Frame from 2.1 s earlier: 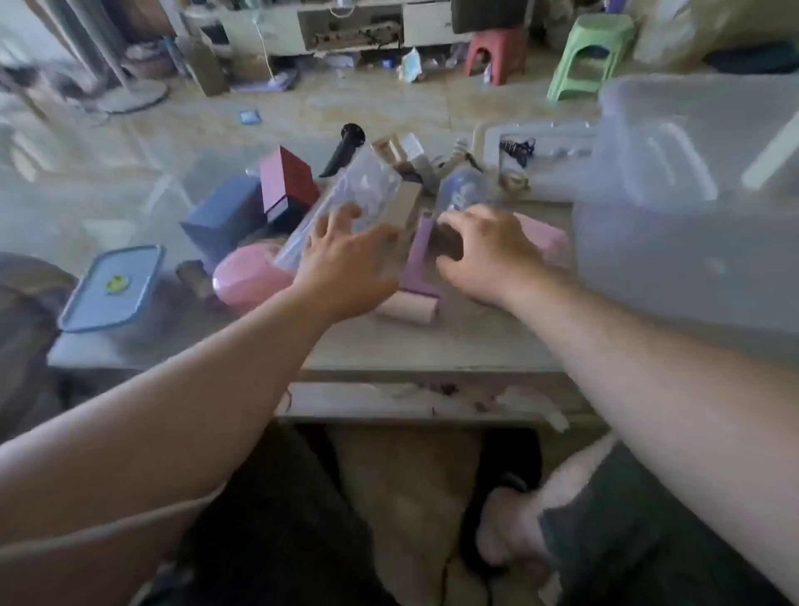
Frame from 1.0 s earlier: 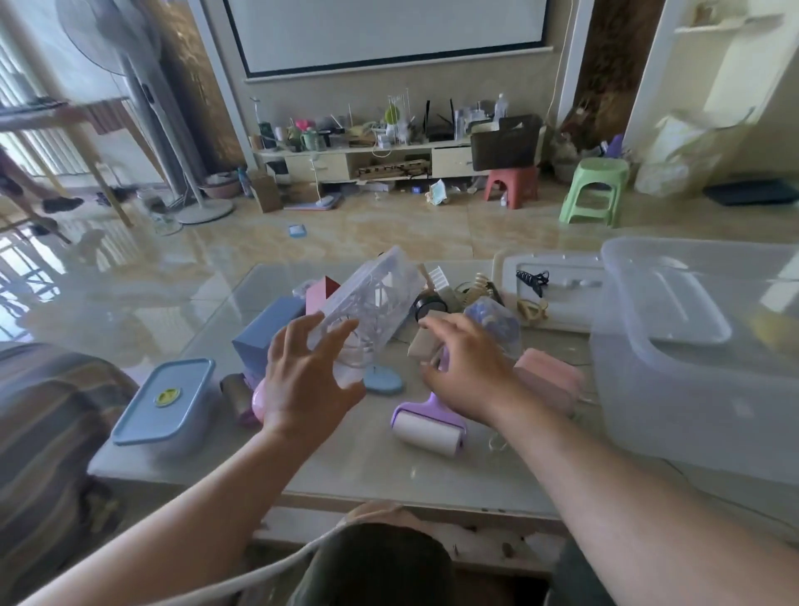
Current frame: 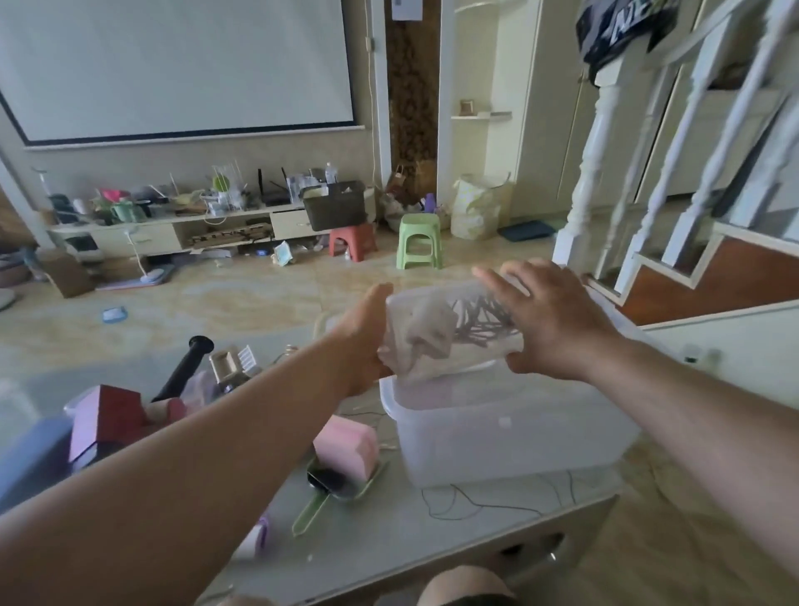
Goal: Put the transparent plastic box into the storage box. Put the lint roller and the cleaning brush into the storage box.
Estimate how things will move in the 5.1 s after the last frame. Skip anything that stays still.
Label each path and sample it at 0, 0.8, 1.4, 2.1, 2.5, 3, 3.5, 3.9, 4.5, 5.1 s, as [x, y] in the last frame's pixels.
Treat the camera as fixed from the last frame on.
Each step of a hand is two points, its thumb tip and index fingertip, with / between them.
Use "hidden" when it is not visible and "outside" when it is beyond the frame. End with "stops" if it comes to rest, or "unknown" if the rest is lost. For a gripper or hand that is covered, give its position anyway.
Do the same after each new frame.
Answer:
transparent plastic box with cables: [449, 329] [463, 431] [471, 434] stops
purple lint roller: [253, 535] [253, 535] [253, 535] [250, 520] [251, 513] [293, 371] [449, 297] [433, 354] [430, 374] [415, 383]
small container with blue lid: [294, 399] [294, 399] [294, 399] [283, 405] [284, 396] [344, 309] [446, 359] [431, 390] [439, 394] [439, 394]
left hand: [393, 292]/[414, 319] [424, 434]/[452, 399] [253, 447]/[267, 424] [248, 484]/[238, 468] [247, 473]/[239, 461] [308, 340]/[307, 318] [452, 304]/[461, 278] [429, 357]/[436, 354] [406, 391]/[415, 379] [418, 311]/[429, 304]
right hand: [512, 367]/[479, 268] [491, 451]/[462, 400] [286, 422]/[277, 395] [276, 450]/[265, 386] [294, 424]/[280, 396] [335, 291]/[359, 252] [456, 331]/[472, 345] [457, 377]/[452, 381] [457, 376]/[457, 370] [452, 365]/[436, 348]

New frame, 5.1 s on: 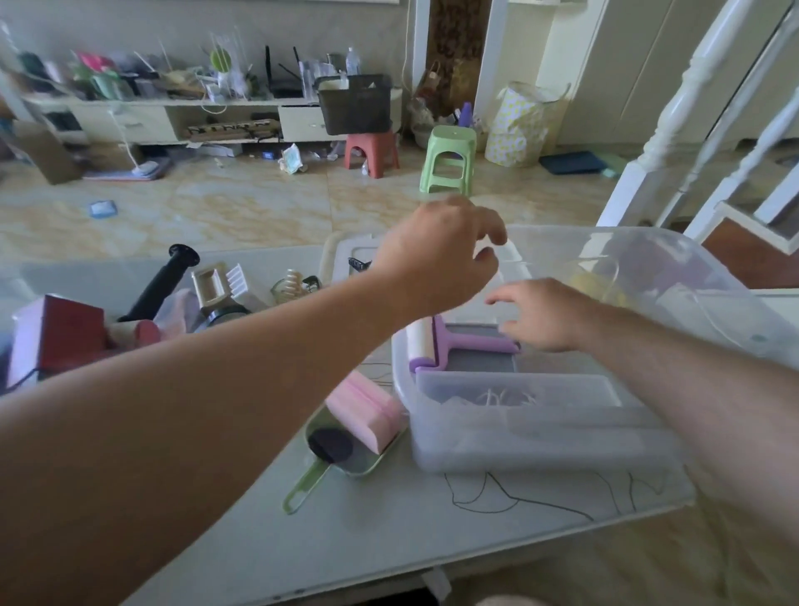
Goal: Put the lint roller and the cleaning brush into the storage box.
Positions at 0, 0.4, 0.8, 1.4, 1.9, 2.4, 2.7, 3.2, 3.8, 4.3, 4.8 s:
small green dustpan: [337, 450] [337, 450] [340, 444] [187, 340] [518, 316] [524, 339] [511, 321] [535, 301] [556, 301] [473, 287] [479, 306]
pink rectangular block: [365, 410] [365, 410] [340, 401] [266, 316] [583, 319] [550, 351] stops
left hand: [485, 248]/[500, 239] [266, 432]/[272, 412] [318, 458]/[295, 427] [151, 338]/[149, 318] [498, 296]/[483, 286] [514, 331]/[502, 326] [506, 293]/[490, 288] [518, 291]/[509, 284] [498, 344]/[490, 314] [492, 352]/[476, 349] [415, 282]/[434, 278]
right hand: [506, 325]/[485, 298] [281, 379]/[263, 345] [356, 429]/[337, 359] [277, 354]/[259, 253] [621, 349]/[595, 307] [563, 363]/[567, 328] [548, 365]/[575, 353] [596, 316]/[574, 309] [554, 286]/[566, 270] [484, 303]/[464, 271] [495, 285]/[477, 257]

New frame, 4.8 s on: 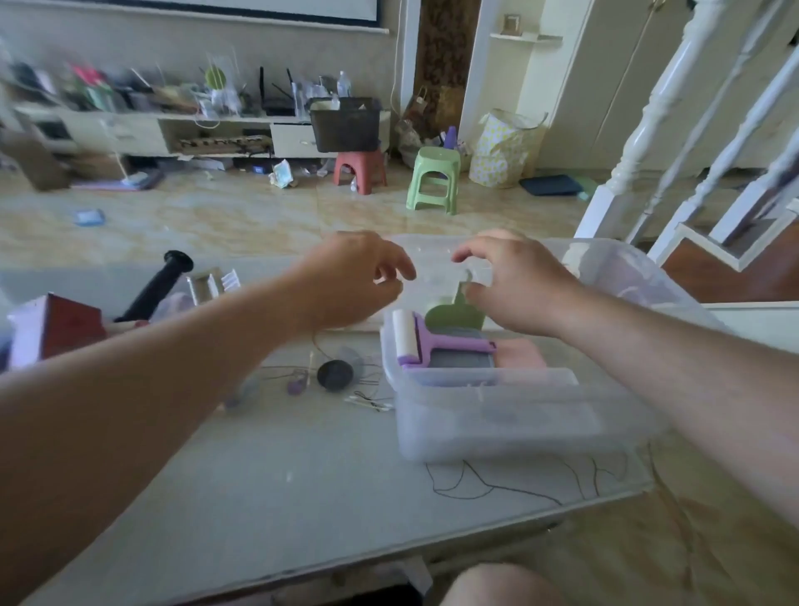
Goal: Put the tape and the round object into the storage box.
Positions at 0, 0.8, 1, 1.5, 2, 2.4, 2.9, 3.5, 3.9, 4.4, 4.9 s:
clear round tape-like container: [233, 381] [233, 381] [228, 372] [176, 264] [576, 278] [602, 340] [595, 385] [600, 394] [600, 394] [600, 394] hidden
flat beige rectangular box: hidden [216, 342] [205, 353] [151, 277] [495, 279] [576, 322] [555, 352] [539, 295] [515, 323] [499, 328] hidden
left hand: [399, 281]/[416, 278] [241, 387]/[222, 343] [226, 403]/[208, 346] [150, 262]/[160, 267] [499, 289]/[472, 296] [552, 337]/[545, 321] [525, 359]/[528, 346] [528, 271]/[516, 309] [524, 388]/[504, 383] [523, 383]/[514, 375] [350, 278]/[369, 279]
right hand: [470, 286]/[454, 262] [239, 406]/[263, 364] [203, 424]/[244, 339] [130, 272]/[229, 183] [591, 267]/[591, 221] [601, 374]/[582, 325] [595, 417]/[575, 379] [547, 313]/[539, 291] [532, 335]/[532, 324] [531, 336]/[498, 328] [465, 292]/[450, 278]

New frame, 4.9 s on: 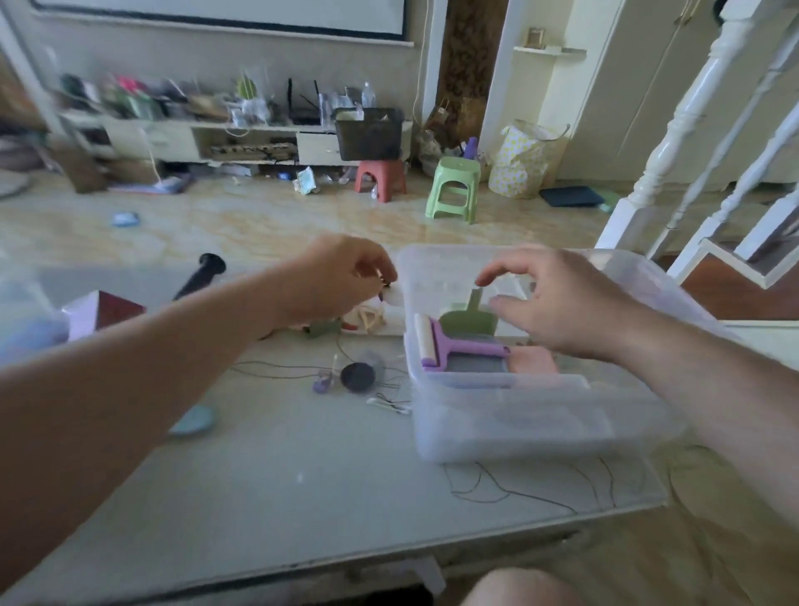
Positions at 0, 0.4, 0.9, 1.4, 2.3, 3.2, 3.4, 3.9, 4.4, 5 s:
round black needle case: [357, 376] [355, 373] [352, 370] [402, 362] [513, 344] [470, 366] stops
small purple clip: [321, 384] [321, 384] [337, 381] [301, 372] hidden [461, 342] [463, 341] [476, 326] [467, 364] hidden
left hand: [382, 285]/[400, 288] [267, 410]/[287, 387] [329, 391]/[334, 365] [285, 386]/[299, 375] [477, 314]/[486, 314] [452, 331]/[453, 330] [453, 326]/[454, 326] [468, 313]/[478, 300] [474, 305]/[482, 298] [232, 358]/[257, 339]
right hand: [491, 302]/[477, 288] [306, 372]/[320, 340] [335, 385]/[341, 366] [373, 378]/[354, 368] [517, 339]/[511, 334] [517, 325]/[497, 320] [497, 330]/[493, 318] [486, 330]/[483, 325] [474, 360]/[471, 364] [334, 288]/[320, 280]

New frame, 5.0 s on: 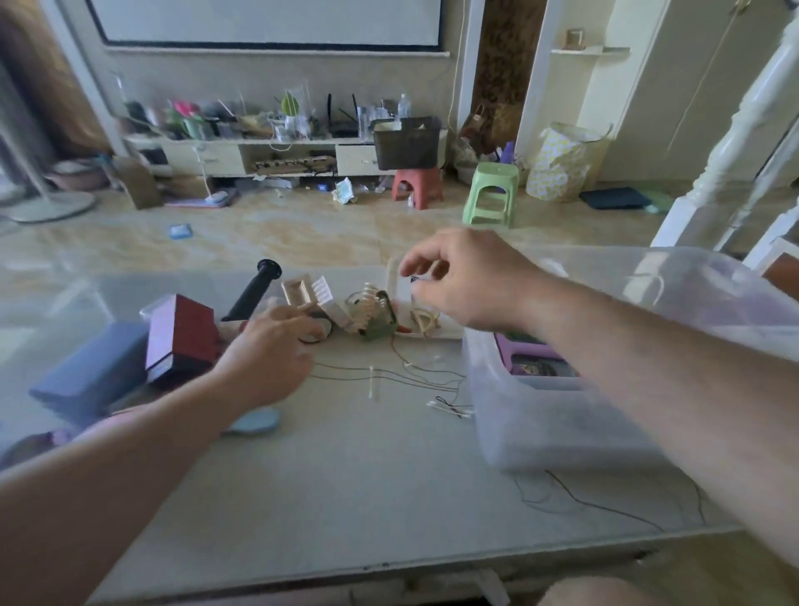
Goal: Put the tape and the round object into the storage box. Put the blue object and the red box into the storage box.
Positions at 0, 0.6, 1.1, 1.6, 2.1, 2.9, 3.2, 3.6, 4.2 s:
light blue computer mouse: [253, 420] [285, 412] [292, 428] [278, 394] [586, 319] [549, 358] stops
red and black box: [181, 337] [181, 337] [189, 334] [186, 309] [533, 233] [587, 266] [683, 349] [662, 341] [675, 319]
left hand: [305, 357]/[327, 339] [271, 429]/[277, 391] [188, 331]/[165, 301] [207, 335]/[173, 296] [530, 228]/[533, 196] [600, 293]/[616, 257] [593, 400]/[599, 397] [589, 433]/[596, 397] [585, 430]/[597, 396]
right hand: [415, 285]/[400, 278] [266, 436]/[278, 403] [289, 450]/[300, 407] [285, 421]/[304, 386] [604, 345]/[595, 303] [605, 295]/[595, 246] [700, 368]/[677, 305] [680, 366]/[679, 342] [682, 301]/[685, 300]

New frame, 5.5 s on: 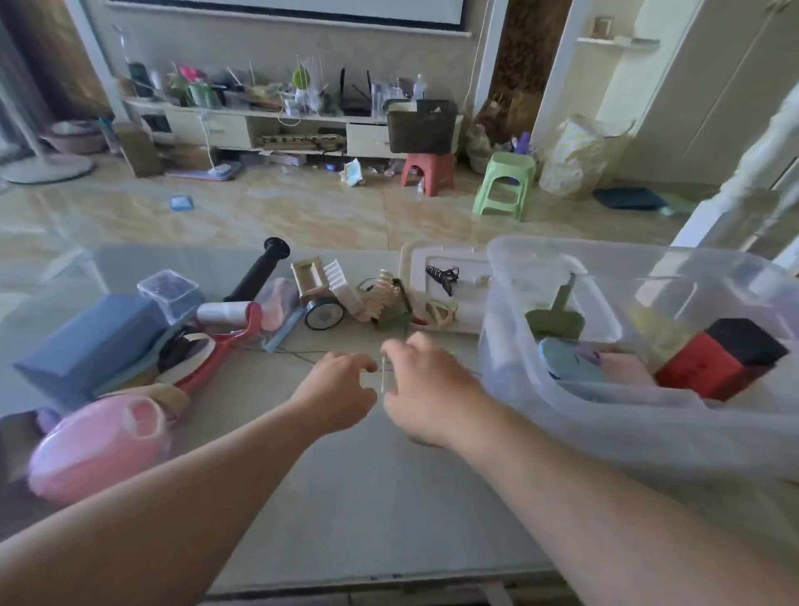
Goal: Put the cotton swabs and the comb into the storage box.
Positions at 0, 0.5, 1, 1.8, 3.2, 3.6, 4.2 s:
single cotton swab: [382, 374] [374, 396] [365, 420] [398, 371] hidden hidden hidden
beige toothed hair claw: [378, 295] [378, 295] [378, 295] [378, 295] [378, 295] [377, 292] [390, 274]
left hand: [366, 391]/[375, 369] [424, 361]/[427, 358] [364, 401]/[367, 386] [387, 379]/[391, 375] [367, 317]/[381, 314] [317, 305]/[324, 264] [343, 295]/[343, 268]
right hand: [394, 383]/[387, 355] [454, 399]/[445, 390] [443, 402]/[428, 396] [438, 280]/[404, 265] [495, 246]/[484, 244] [399, 291]/[376, 264] [401, 282]/[398, 274]

